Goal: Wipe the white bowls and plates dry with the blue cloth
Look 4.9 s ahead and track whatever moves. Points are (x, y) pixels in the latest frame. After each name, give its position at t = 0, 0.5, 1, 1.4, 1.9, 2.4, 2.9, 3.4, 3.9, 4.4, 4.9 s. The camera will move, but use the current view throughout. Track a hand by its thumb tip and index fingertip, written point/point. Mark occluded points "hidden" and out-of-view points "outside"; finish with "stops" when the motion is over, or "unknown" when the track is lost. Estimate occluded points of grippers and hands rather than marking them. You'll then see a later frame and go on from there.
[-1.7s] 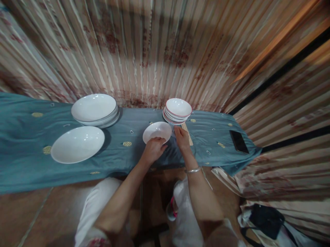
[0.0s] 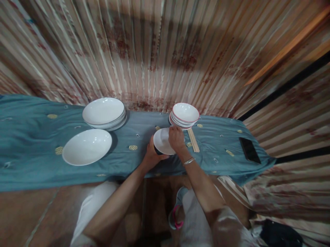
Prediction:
light blue cloth: (167, 134) (156, 132) (152, 140) (155, 146) (169, 151) (178, 142) hidden hidden hidden (170, 131) (179, 137)
left hand: (168, 156)/(156, 134) (168, 155)/(154, 133) (167, 154)/(149, 133) (164, 153)/(148, 133) (168, 156)/(148, 132) (168, 155)/(149, 133) (169, 153)/(154, 132) (168, 152)/(156, 134) (168, 151)/(157, 134) stops
right hand: (171, 132)/(168, 131) (159, 135)/(153, 132) (157, 146)/(147, 143) (160, 154)/(152, 152) (175, 161)/(166, 153) (183, 149)/(177, 139) (183, 141)/(176, 133) (182, 136)/(173, 131) (179, 134)/(172, 130) (173, 133)/(168, 130) (182, 140)/(176, 136)

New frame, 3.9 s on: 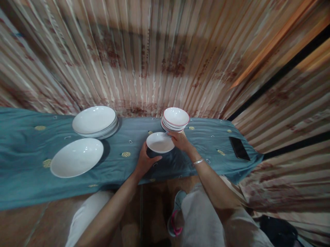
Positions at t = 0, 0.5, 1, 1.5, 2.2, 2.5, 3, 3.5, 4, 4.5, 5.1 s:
light blue cloth: hidden (163, 136) (172, 141) (179, 160) (187, 145) (194, 125) (187, 122) (186, 124) (152, 153) (106, 170) (139, 169)
white patterned bowl: (160, 143) (161, 145) (162, 145) (161, 145) (171, 129) (177, 111) (176, 115) stops
white patterned bowl: (77, 157) (77, 157) (77, 157) (77, 157) (77, 157) (77, 157) (77, 157) (77, 157) (77, 157) (80, 158) (117, 152)
left hand: (161, 156)/(150, 139) (162, 158)/(151, 139) (162, 158)/(152, 139) (161, 158)/(149, 139) (162, 136)/(159, 124) (168, 113)/(168, 107) unknown
right hand: (172, 137)/(165, 134) (166, 137)/(161, 135) (175, 144)/(169, 140) (178, 151)/(175, 154) (187, 132)/(185, 138) (190, 113)/(191, 121) (189, 117)/(187, 123) (189, 117)/(186, 122) (152, 145)/(149, 150) (97, 156)/(97, 153) (133, 153)/(130, 153)

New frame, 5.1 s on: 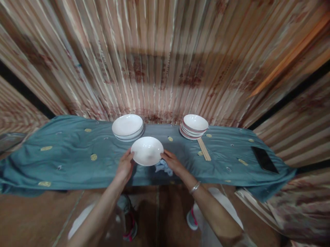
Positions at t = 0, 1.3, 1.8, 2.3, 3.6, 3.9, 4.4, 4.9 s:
light blue cloth: (163, 167) (167, 150) (161, 157) (161, 141) (160, 153) (160, 146) (165, 142) (171, 147)
white patterned bowl: (147, 151) (165, 150) stops
left hand: (137, 152)/(137, 147) (156, 149)/(153, 146) stops
right hand: (159, 153)/(156, 154) (166, 150)/(164, 142) (163, 162)/(157, 163) (159, 154)/(154, 146) (161, 159)/(153, 155) (159, 158)/(151, 149) (162, 152)/(159, 145) (168, 152)/(169, 156)

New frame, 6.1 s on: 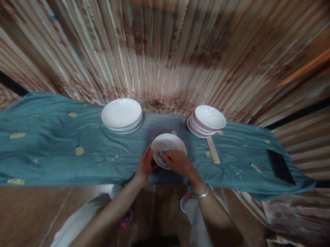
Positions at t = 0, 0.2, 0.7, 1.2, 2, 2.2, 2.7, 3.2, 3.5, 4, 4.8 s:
light blue cloth: (163, 156) (161, 156) (155, 150) (156, 142) (169, 139) (172, 141) (176, 146) (174, 156) (162, 160) (156, 153) (156, 141)
left hand: (156, 148)/(154, 142) (156, 148)/(154, 142) (155, 148)/(154, 141) (154, 149)/(153, 142) (156, 149)/(155, 141) (156, 149)/(155, 141) (156, 149)/(155, 141) (156, 148)/(156, 140) (154, 149)/(156, 142) (149, 148)/(156, 142) (151, 148)/(157, 145)
right hand: (163, 155)/(165, 162) (162, 155)/(163, 161) (157, 154)/(151, 150) (158, 151)/(150, 141) (170, 143)/(168, 135) (174, 145)/(172, 137) (179, 150)/(178, 149) (174, 159)/(174, 162) (162, 164)/(161, 161) (155, 159)/(153, 157) (155, 144)/(154, 143)

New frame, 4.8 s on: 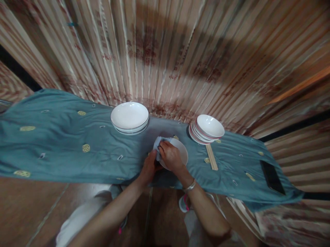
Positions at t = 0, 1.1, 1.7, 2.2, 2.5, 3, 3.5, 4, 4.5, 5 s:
light blue cloth: (160, 144) (170, 147) (166, 152) (165, 154) (164, 156) (164, 161) (188, 160) (199, 158) (207, 152) (182, 144)
white patterned bowl: (172, 154) (172, 154) (172, 154) (173, 155) (172, 155) (172, 155) (171, 154) (171, 153) (179, 151) (176, 154)
left hand: (156, 150)/(160, 148) (159, 152)/(160, 145) (160, 152)/(160, 145) (160, 152)/(160, 145) (160, 152)/(160, 145) (158, 151)/(160, 145) (158, 150)/(153, 141) (179, 171)/(184, 167) (177, 155)/(176, 157) (176, 152)/(177, 153)
right hand: (159, 147)/(158, 146) (173, 146)/(172, 148) (167, 154)/(167, 154) (166, 155)/(167, 157) (165, 157)/(165, 162) (166, 161)/(166, 166) (186, 157)/(184, 159) (202, 155)/(200, 156) (211, 152)/(206, 153) (179, 156)/(177, 141)

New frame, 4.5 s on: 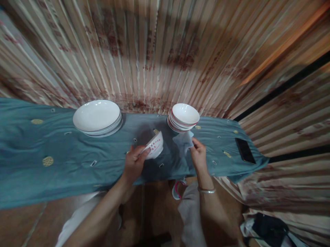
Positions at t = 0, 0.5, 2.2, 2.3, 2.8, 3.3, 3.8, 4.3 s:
light blue cloth: (184, 141) (155, 138) hidden (156, 136) (157, 139) (153, 148) (146, 150) (142, 148)
white patterned bowl: (154, 145) (150, 149) (145, 149) (145, 150) (142, 148) (139, 148) (137, 148) (137, 146)
left hand: (152, 150)/(152, 152) (148, 147)/(151, 148) (136, 144)/(141, 142) (134, 144)/(140, 141) (128, 142)/(132, 136) (125, 143)/(131, 136) (124, 142)/(130, 137) (125, 144)/(133, 140)
right hand: (187, 141)/(184, 142) (153, 151)/(150, 136) unknown

